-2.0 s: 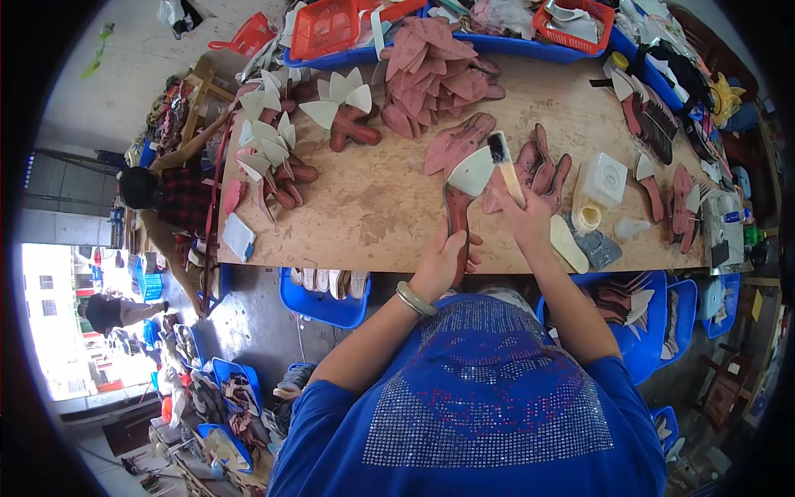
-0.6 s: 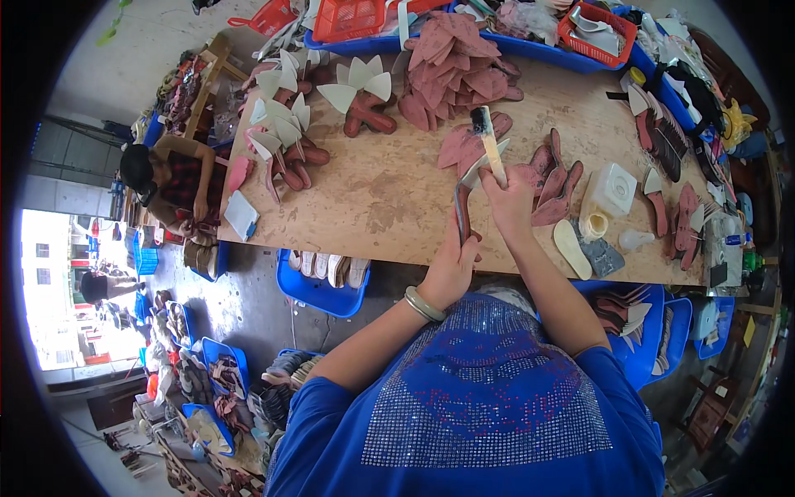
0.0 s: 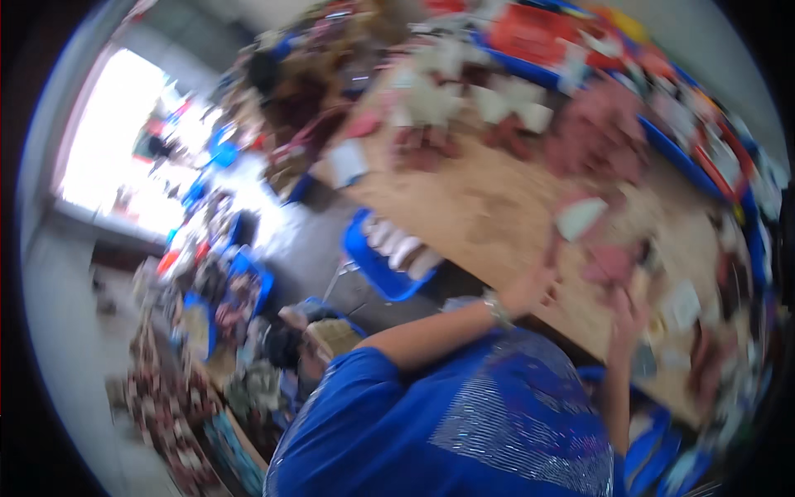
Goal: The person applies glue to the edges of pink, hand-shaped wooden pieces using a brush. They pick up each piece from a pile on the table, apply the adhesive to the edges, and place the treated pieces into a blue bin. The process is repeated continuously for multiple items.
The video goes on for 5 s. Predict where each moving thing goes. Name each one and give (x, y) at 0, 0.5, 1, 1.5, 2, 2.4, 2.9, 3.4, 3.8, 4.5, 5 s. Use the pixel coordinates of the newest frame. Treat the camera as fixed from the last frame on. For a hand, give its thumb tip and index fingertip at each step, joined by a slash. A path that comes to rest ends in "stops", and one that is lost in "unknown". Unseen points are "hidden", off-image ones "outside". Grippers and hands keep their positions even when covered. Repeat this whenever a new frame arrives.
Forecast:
wooden glue brush: (641, 276) (636, 287) (596, 267) (621, 283) (622, 308) (654, 350) (651, 336) (651, 335) (637, 346) (635, 314) (662, 279)
pink insole with white toe: (562, 239) (549, 233) (578, 263) (611, 291) (617, 300) (609, 271) (604, 283) (605, 285) (605, 283) (609, 271) (605, 279)
left hand: (556, 272)/(554, 252) (542, 266)/(549, 263) (559, 277)/(572, 292) (593, 297)/(599, 315) (600, 298)/(606, 318) (586, 296)/(587, 282) (567, 313)/(585, 273) (573, 311)/(587, 276) (572, 308)/(585, 274) (577, 295)/(588, 262) (562, 298)/(582, 269)
right hand: (617, 291)/(618, 284) (623, 300)/(622, 290) (610, 299)/(611, 285) (634, 318)/(637, 307) (621, 343)/(627, 329) (654, 368)/(653, 366) (652, 345)/(650, 347) (650, 346)/(649, 347) (632, 368)/(635, 364) (634, 345)/(641, 335) (660, 307)/(664, 300)

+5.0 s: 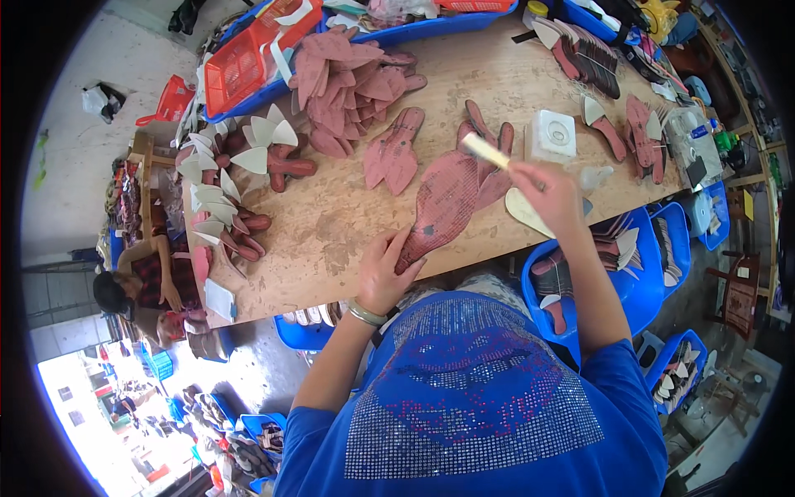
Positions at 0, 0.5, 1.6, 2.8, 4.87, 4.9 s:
wooden glue brush: (491, 154) (463, 170) (374, 230) (430, 182) (573, 210) (575, 211)
pink insole with white toe: (440, 209) (423, 214) (321, 220) (285, 161) stops
pink insole with white toe: (401, 152) (401, 152) (401, 152) (401, 152) (377, 129) (374, 132)
pink insole with white toe: (383, 152) (383, 152) (383, 152) (383, 152) (386, 136) (386, 136)
left hand: (421, 261)/(408, 227) (409, 262)/(397, 233) (363, 259)/(334, 238) (289, 184)/(289, 179) (377, 153)/(362, 125) (372, 156)/(353, 129)
right hand: (514, 179)/(512, 168) (487, 196)/(487, 190) (405, 239)/(398, 227) (449, 196)/(448, 192) (582, 233)/(580, 227) (583, 233)/(581, 228)

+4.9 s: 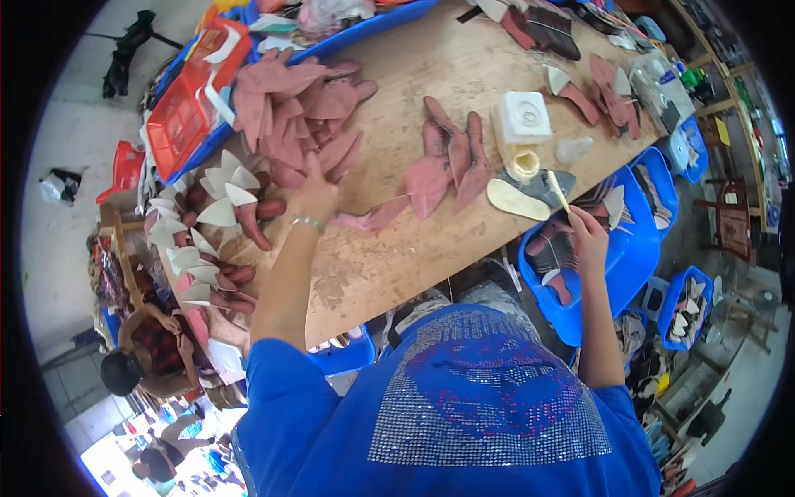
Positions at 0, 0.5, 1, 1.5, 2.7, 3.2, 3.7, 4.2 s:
wooden glue brush: (559, 193) (532, 166) (532, 165) (457, 204) (457, 179) (532, 166) (541, 191) (494, 192)
pink insole with white toe: (332, 158) (286, 193) (318, 206) (411, 224) (407, 218) (440, 210) (433, 216) (443, 221)
pink insole with white toe: (345, 162) (305, 205) (333, 203) stops
left hand: (336, 184)/(309, 160) (303, 222)/(265, 206) (319, 211)/(318, 202) (420, 243)/(430, 232) (396, 225)/(425, 220) (440, 251)/(408, 219) (440, 256)/(408, 229) (436, 266)/(412, 236)
right hand: (572, 214)/(569, 208) (543, 177)/(544, 174) (544, 176)/(545, 174) (488, 217)/(485, 205) (486, 203)/(480, 190) (545, 175)/(544, 175) (553, 199)/(553, 196) (520, 207)/(517, 198)

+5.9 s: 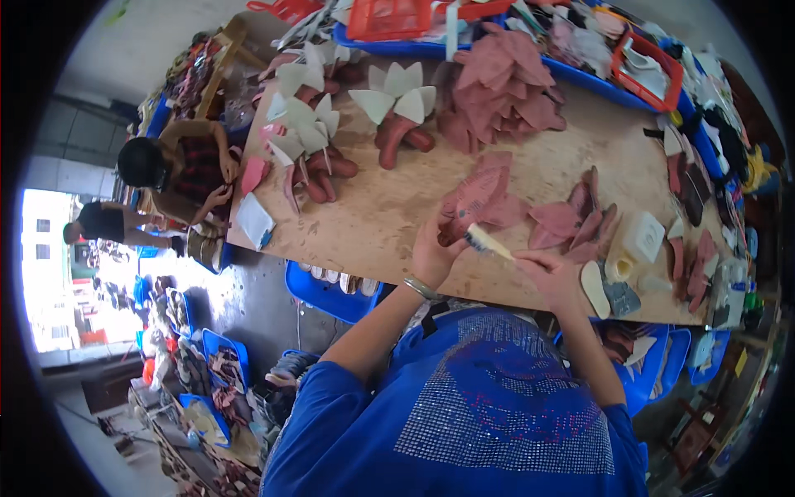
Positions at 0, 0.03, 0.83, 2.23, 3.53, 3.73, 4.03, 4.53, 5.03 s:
wooden glue brush: (492, 244) (494, 237) (548, 213) (595, 242) (659, 270) (630, 282) (622, 270) (609, 287) (630, 258)
pink insole with white toe: (472, 199) (468, 196) (393, 146) (387, 141) stops
pink insole with white toe: (479, 181) (479, 181) (479, 181) (447, 124) (594, 265) (600, 266) (580, 264) (585, 256) (586, 269)
left hand: (462, 237)/(446, 213) (458, 230)/(441, 210) (399, 158)/(396, 162) (444, 158)/(438, 148) (585, 273)/(579, 272) (567, 283)/(571, 246) (546, 292)/(548, 255) (557, 283)/(550, 249) (542, 296)/(547, 268)
right hand: (524, 261)/(522, 252) (521, 258)/(517, 251) (562, 236)/(559, 228) (606, 273)/(603, 263) (657, 292)/(658, 285) (636, 296)/(634, 296) (628, 280)/(626, 284) (616, 311)/(617, 301) (635, 283)/(637, 275)

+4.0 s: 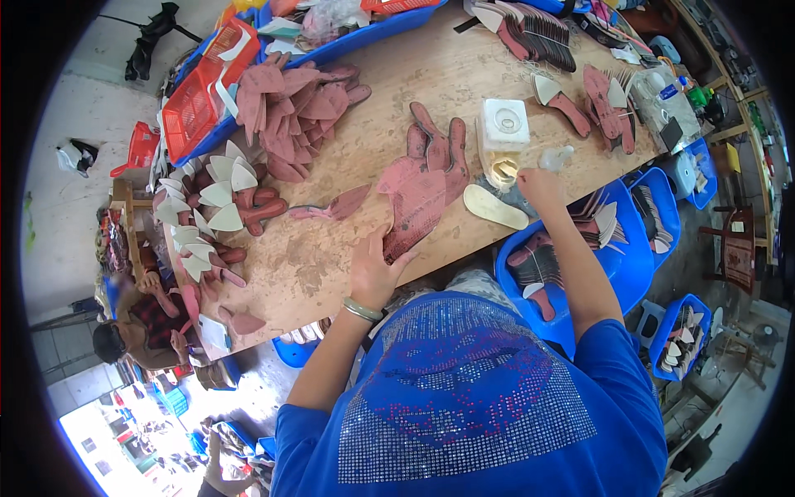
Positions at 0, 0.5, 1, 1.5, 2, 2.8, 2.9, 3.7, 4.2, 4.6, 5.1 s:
wooden glue brush: (511, 171) (480, 205) (460, 169) (417, 193) (364, 226) (357, 190) (356, 242) (347, 209) (363, 206) (370, 205) (403, 201)
pink insole with white toe: (415, 211) (415, 200) (413, 215) (387, 232) (372, 231) (334, 247) (324, 245) (260, 214) (260, 206) (256, 206) (254, 209)
left hand: (412, 255)/(385, 224) (416, 241)/(387, 216) (403, 264)/(380, 239) (385, 275)/(359, 256) (369, 283)/(341, 266) (349, 287)/(317, 271) (343, 283)/(311, 269) (261, 228)/(260, 224) (261, 216)/(255, 208) (260, 216)/(249, 212) (319, 222)/(318, 207)
right hand: (523, 177)/(525, 181) (505, 223)/(503, 212) (485, 188)/(484, 178) (445, 211)/(447, 205) (404, 230)/(402, 221) (389, 201)/(386, 190) (382, 229)/(377, 218) (370, 216)/(367, 208) (383, 216)/(383, 208) (391, 217)/(390, 208) (427, 215)/(427, 206)

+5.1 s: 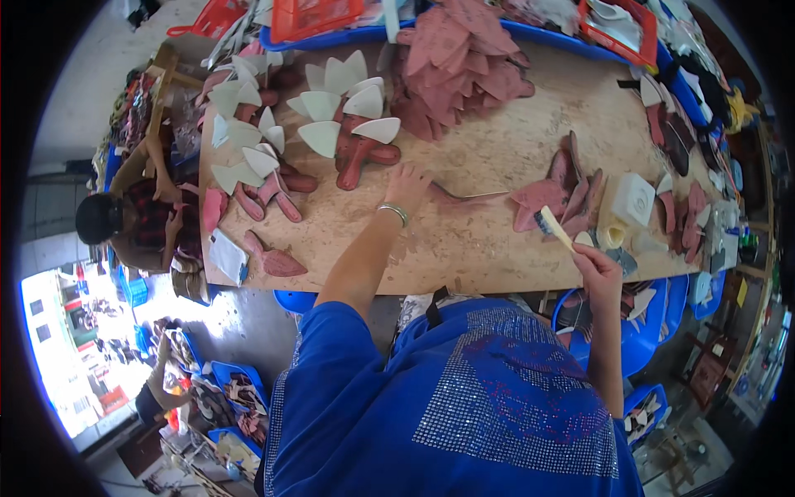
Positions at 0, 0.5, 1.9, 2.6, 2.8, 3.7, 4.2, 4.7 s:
wooden glue brush: (558, 231) (625, 263) (605, 221) (597, 203) (570, 233) (588, 241) (622, 245) (617, 239)
pink insole with white toe: (457, 198) (467, 214) (552, 278) (530, 270) (530, 274) (533, 257) (548, 242) (559, 249)
left hand: (422, 190)/(428, 174) (447, 227)/(430, 217) (503, 274)/(523, 292) (483, 274)/(503, 283) (481, 274)/(502, 286) (482, 263)/(507, 278) (508, 264)/(498, 235) (522, 276)/(517, 245)
right hand: (577, 258)/(576, 247) (630, 280)/(631, 275) (620, 244)/(619, 232) (611, 222)/(610, 215) (602, 248)/(599, 235) (606, 266)/(605, 252) (628, 263)/(628, 258) (623, 254)/(622, 255)

